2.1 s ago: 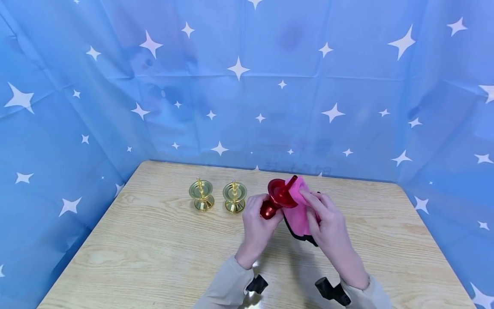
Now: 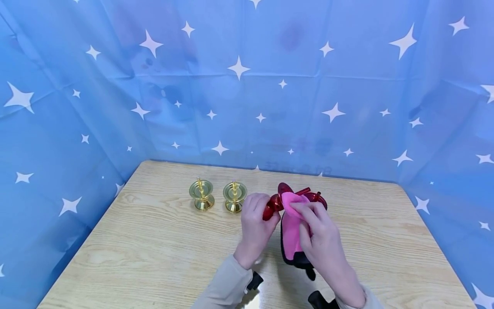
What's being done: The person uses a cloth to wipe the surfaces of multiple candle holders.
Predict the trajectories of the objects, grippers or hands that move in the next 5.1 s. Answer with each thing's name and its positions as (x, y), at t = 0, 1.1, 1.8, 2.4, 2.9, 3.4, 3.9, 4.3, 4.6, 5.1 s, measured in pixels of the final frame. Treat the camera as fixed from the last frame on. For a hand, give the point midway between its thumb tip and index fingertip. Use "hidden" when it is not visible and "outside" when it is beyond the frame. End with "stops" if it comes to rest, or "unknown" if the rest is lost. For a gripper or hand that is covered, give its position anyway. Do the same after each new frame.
pink cloth with black trim: (293, 230) (304, 213) (290, 230) (297, 232) (294, 231) (294, 228) (295, 227) (291, 230) (291, 232) (294, 221)
red metal candle holder: (279, 201) (278, 203) (276, 195) (288, 199) (289, 195) (291, 193) (292, 196) (287, 188) (281, 183) (282, 186)
left hand: (280, 205) (285, 210) (283, 204) (290, 213) (286, 207) (286, 203) (284, 206) (280, 201) stops
right hand: (305, 212) (317, 202) (304, 201) (309, 201) (311, 201) (311, 199) (310, 198) (305, 201) (301, 207) (304, 210)

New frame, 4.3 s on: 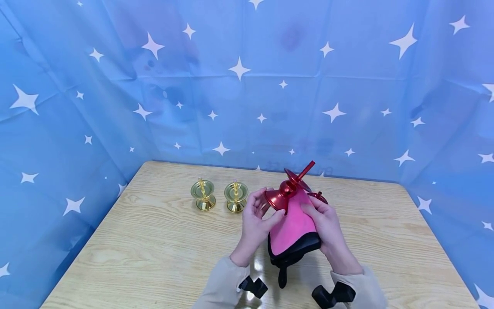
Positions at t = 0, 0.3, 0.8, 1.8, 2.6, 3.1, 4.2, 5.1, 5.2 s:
pink cloth with black trim: (292, 229) (292, 231) (294, 220) (288, 226) (288, 233) (286, 225) (285, 231) (302, 233) (306, 234)
red metal candle holder: (288, 188) (282, 183) (283, 185) (285, 188) (278, 180) (278, 182) (273, 195) stops
right hand: (305, 200) (301, 207) (304, 210) (308, 196) (299, 205) (302, 203) (297, 202) (318, 208) (322, 210)

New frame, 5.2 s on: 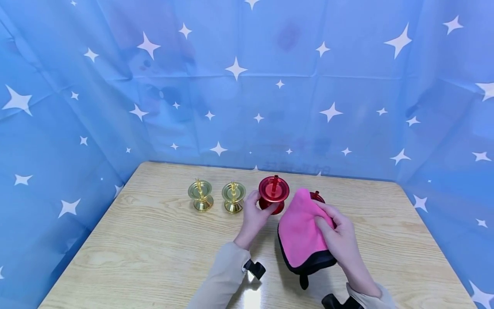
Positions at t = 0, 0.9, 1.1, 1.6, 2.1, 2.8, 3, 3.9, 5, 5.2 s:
pink cloth with black trim: (303, 233) (320, 241) (319, 241) (319, 242) (317, 239) (314, 236) (314, 236) (311, 237) (299, 231) (293, 230)
gold metal candle holder: (233, 197) (233, 197) (233, 197) (233, 197) (233, 197) (233, 197) (233, 196) (233, 196) (238, 200) (243, 200)
left hand: (282, 197) (280, 202) (280, 202) (281, 202) (271, 206) (245, 209) (239, 204) (240, 203) (244, 208) (248, 209)
right hand: (320, 209) (338, 218) (338, 218) (337, 219) (337, 216) (333, 214) (333, 213) (329, 215) (317, 207) (312, 204)

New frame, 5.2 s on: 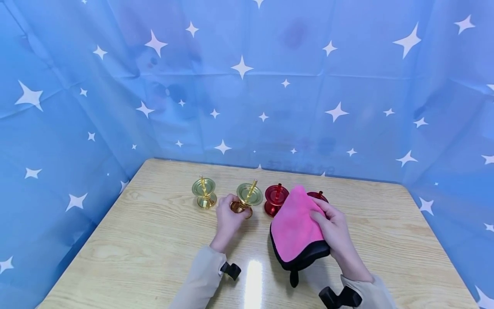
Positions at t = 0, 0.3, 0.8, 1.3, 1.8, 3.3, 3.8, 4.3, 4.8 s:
pink cloth with black trim: (296, 229) (290, 226) (289, 221) (286, 216) (289, 215) (292, 217) (287, 224) stops
gold metal candle holder: (246, 198) (253, 202) (261, 205) (261, 201) (263, 201) (265, 206) (261, 202) stops
left hand: (251, 208) (257, 210) (264, 210) (265, 208) (267, 207) (267, 212) (260, 208) (260, 211) (264, 211)
right hand: (315, 204) (307, 199) (300, 192) (298, 198) (303, 195) (300, 194) (292, 202) (297, 196) (296, 200)

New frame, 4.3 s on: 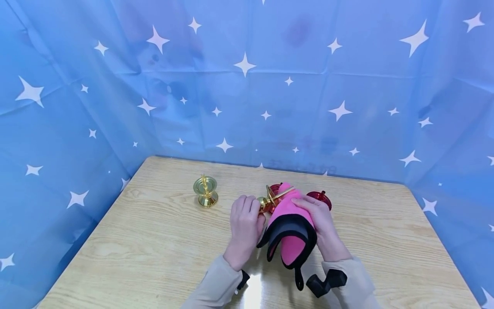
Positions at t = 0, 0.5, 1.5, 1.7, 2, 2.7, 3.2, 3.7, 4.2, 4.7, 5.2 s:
pink cloth with black trim: (289, 226) (291, 228) (292, 233) (297, 239) (289, 236) (298, 216) (294, 235) (297, 226) (291, 229) (284, 227) (285, 228)
gold metal candle holder: (266, 203) (265, 202) (265, 205) (266, 206) (267, 207) (271, 212) (269, 206) (271, 205) (275, 200) (273, 195) (275, 193)
left hand: (262, 211) (266, 210) (268, 212) (268, 212) (269, 212) (274, 218) (271, 211) (276, 213) (281, 209) stops
right hand: (300, 196) (298, 200) (296, 210) (298, 215) (296, 214) (305, 207) (302, 217) (312, 207) (299, 207) (295, 211) (298, 211)

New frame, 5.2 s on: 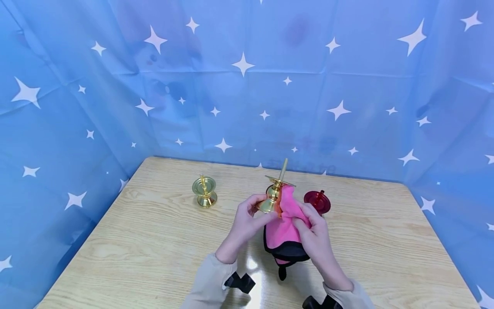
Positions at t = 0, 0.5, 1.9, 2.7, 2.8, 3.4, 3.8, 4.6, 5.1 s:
pink cloth with black trim: (284, 228) (286, 227) (281, 228) (284, 209) (284, 209) (281, 224) (277, 228) (273, 227) (278, 227)
gold metal candle holder: (274, 193) (275, 191) (280, 187) (277, 184) (275, 183) (276, 185) (271, 182) stops
left hand: (279, 206) (278, 206) (274, 198) (269, 198) stops
right hand: (297, 211) (298, 210) (295, 207) (289, 205) (291, 207) (295, 197) (288, 204) (285, 202) (288, 205)

